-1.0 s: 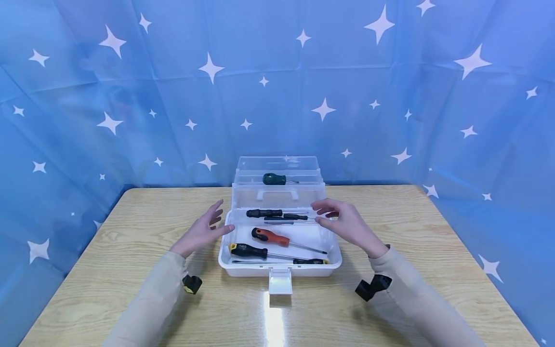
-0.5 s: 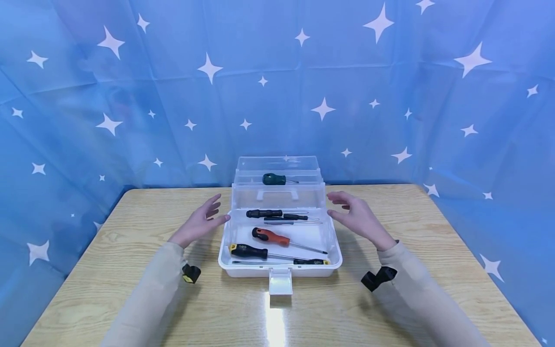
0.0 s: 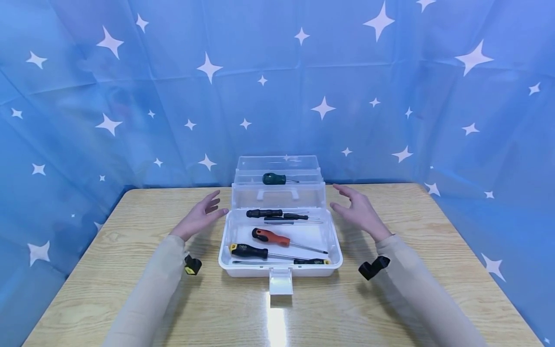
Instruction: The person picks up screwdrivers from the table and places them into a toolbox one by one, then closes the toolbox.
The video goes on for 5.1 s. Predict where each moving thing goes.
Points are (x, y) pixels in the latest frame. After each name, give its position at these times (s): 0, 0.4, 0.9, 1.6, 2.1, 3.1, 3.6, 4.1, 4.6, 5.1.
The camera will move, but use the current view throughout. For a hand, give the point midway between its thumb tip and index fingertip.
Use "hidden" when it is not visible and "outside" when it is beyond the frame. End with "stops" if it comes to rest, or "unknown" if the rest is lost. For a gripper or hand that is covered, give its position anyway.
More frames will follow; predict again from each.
left hand: (229, 200) (228, 197) (234, 190) (240, 193) (245, 195) (242, 190) (237, 185) (233, 182) (230, 182) (227, 180)
right hand: (340, 194) (339, 191) (332, 189) (329, 189) (326, 192) (328, 182) (330, 178) (336, 176) (342, 175) (344, 169)

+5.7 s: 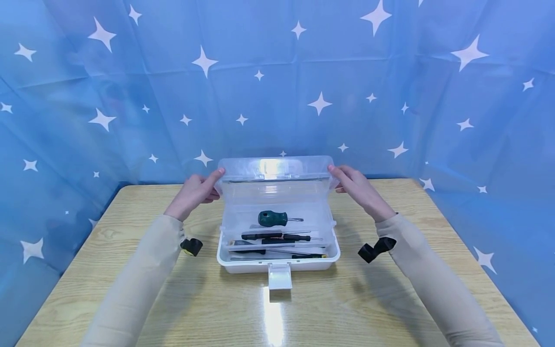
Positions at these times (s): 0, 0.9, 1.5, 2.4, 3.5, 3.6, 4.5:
white plastic toolbox with clear lid: (277, 217) (277, 219) (278, 214) (279, 204) stops
left hand: (228, 181) (230, 185) (233, 186) (239, 196) (242, 191) (245, 188) (247, 187)
right hand: (337, 168) (337, 176) (337, 177) (333, 193) (332, 200) (333, 201) (307, 240)

